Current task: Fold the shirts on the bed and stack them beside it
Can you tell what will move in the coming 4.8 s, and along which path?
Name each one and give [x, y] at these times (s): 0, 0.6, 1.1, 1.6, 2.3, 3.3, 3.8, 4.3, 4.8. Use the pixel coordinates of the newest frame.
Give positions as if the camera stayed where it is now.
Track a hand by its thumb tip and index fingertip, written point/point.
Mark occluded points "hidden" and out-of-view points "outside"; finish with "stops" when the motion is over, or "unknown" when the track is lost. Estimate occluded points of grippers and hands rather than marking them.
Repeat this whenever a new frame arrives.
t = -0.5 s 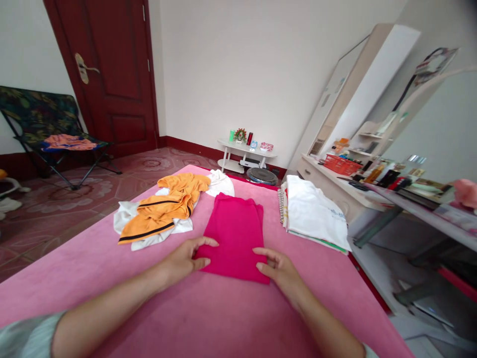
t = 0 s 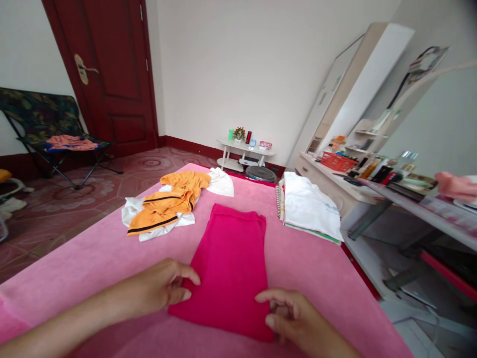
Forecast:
magenta shirt: [230, 266] [236, 262] [238, 260] [236, 258] [237, 260] [237, 260] [238, 256] [235, 259] [232, 259]
left hand: [193, 289]/[199, 286] [250, 222]/[258, 212] [249, 220]/[253, 221] [250, 212]/[249, 218] [247, 214]/[255, 207] [254, 216]/[255, 217] [253, 209]/[253, 214] [248, 212]/[250, 209] [216, 220]/[215, 213]
right hand: [264, 311]/[257, 296] [255, 233]/[257, 234] [258, 237]/[255, 223] [259, 236]/[252, 220] [260, 232]/[257, 216] [262, 221]/[259, 216] [255, 213]/[258, 209] [254, 216]/[255, 212] [257, 217]/[257, 215]

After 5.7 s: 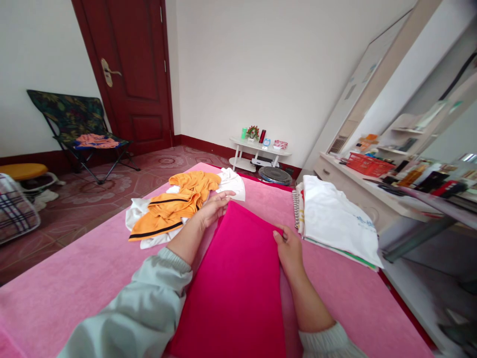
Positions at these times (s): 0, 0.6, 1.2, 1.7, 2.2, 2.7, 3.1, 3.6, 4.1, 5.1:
magenta shirt: [241, 276] [240, 278] [242, 282] [240, 280] [240, 283] [240, 282] [240, 280] [239, 283] [236, 292] [236, 292]
left hand: [232, 200]/[235, 196] [235, 203]/[233, 197] [258, 235]/[260, 229] [258, 221]/[257, 225] [254, 232]/[256, 216] [226, 228]/[229, 216] [226, 220]/[234, 217] [246, 296]/[248, 247] [222, 329]/[222, 324] [217, 267]/[213, 237]
right hand: [275, 231]/[272, 226] [277, 230]/[278, 223] [272, 232]/[267, 227] [272, 231]/[264, 219] [269, 231]/[271, 223] [271, 238]/[272, 229] [273, 232]/[269, 225] [249, 264]/[253, 236] [255, 318]/[241, 299] [264, 249]/[275, 239]

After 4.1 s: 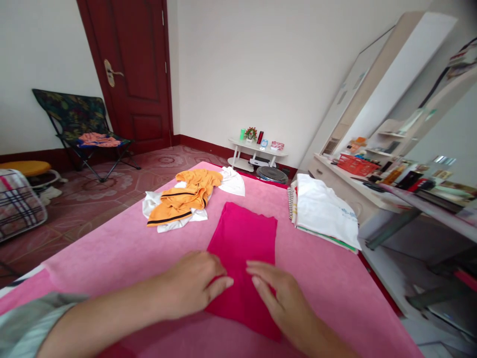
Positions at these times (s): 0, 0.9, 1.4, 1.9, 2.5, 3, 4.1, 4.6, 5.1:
magenta shirt: [243, 255] [243, 255] [237, 256] [227, 238] [253, 249] [252, 250] [298, 239] [328, 208] [326, 206]
left hand: [232, 281]/[231, 283] [224, 247]/[218, 225] [201, 281]/[197, 279] [214, 233]/[200, 239] outside/[290, 331] [225, 246]/[217, 245] [262, 229]/[265, 229] [252, 233]/[255, 228] [251, 235]/[256, 228]
right hand: [256, 277]/[245, 266] [262, 234]/[272, 227] unknown

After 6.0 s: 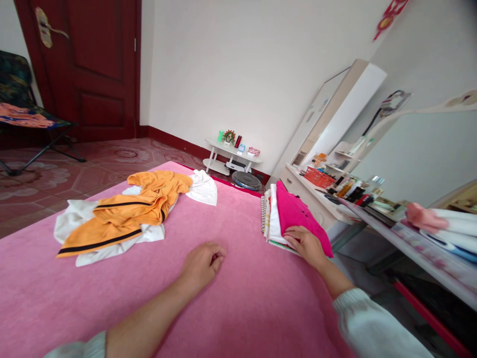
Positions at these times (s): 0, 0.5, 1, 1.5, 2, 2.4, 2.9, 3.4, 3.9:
magenta shirt: [300, 218] [296, 218] [304, 235] stops
orange shirt with black trim: [134, 211] [134, 211] [134, 211] [134, 211] [134, 211] [135, 206] [141, 227] [222, 254] [224, 252]
left hand: [219, 259]/[225, 258] [220, 258]/[225, 260] [219, 260]/[225, 261] [218, 263]/[225, 263] [166, 226]/[168, 209] [150, 221]/[148, 217] [208, 241]/[204, 244] [218, 261]/[219, 247] [211, 258]/[208, 255]
right hand: [287, 235]/[284, 235] [289, 226]/[294, 216] [228, 260]/[232, 242] [225, 267]/[223, 252] [228, 266]/[224, 257] [228, 266]/[223, 256] [236, 260]/[231, 245] [285, 250]/[287, 248] [280, 247]/[276, 242]

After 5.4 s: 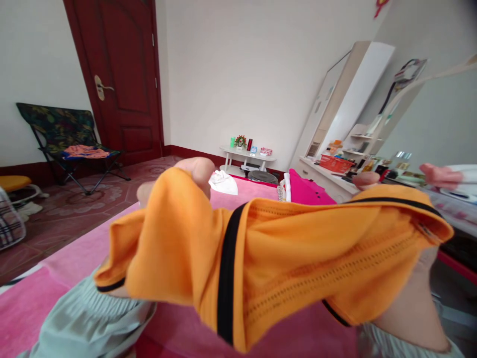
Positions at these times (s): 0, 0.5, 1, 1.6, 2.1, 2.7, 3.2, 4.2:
orange shirt with black trim: [268, 254] [238, 224] [238, 223] [246, 209] [242, 221] [240, 241] [228, 260] [239, 246]
left hand: [169, 166]/[183, 178] [199, 194]/[195, 190] [214, 225]/[205, 222] [202, 178]/[200, 175] [210, 209]/[210, 210] [184, 235]/[190, 233] [217, 242]/[224, 230] [240, 212]/[237, 205]

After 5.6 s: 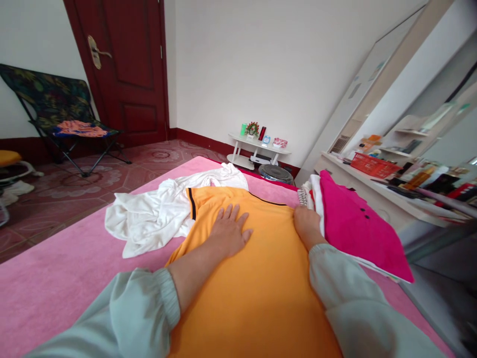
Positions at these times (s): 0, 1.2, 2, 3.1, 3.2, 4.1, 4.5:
orange shirt with black trim: [250, 271] [230, 281] [232, 276] [241, 277] [242, 288] [242, 288] [249, 295]
left hand: [251, 229]/[247, 214] [204, 200]/[195, 192] [228, 193]/[231, 190] [243, 199]/[243, 187] [250, 209]/[245, 197] [262, 251]/[255, 228] [259, 248]/[255, 228]
right hand: [301, 211]/[299, 212] [265, 231]/[271, 218] [265, 231]/[270, 219] [265, 231]/[272, 217] [265, 231]/[275, 217] [288, 247]/[288, 235] [320, 263]/[316, 258]

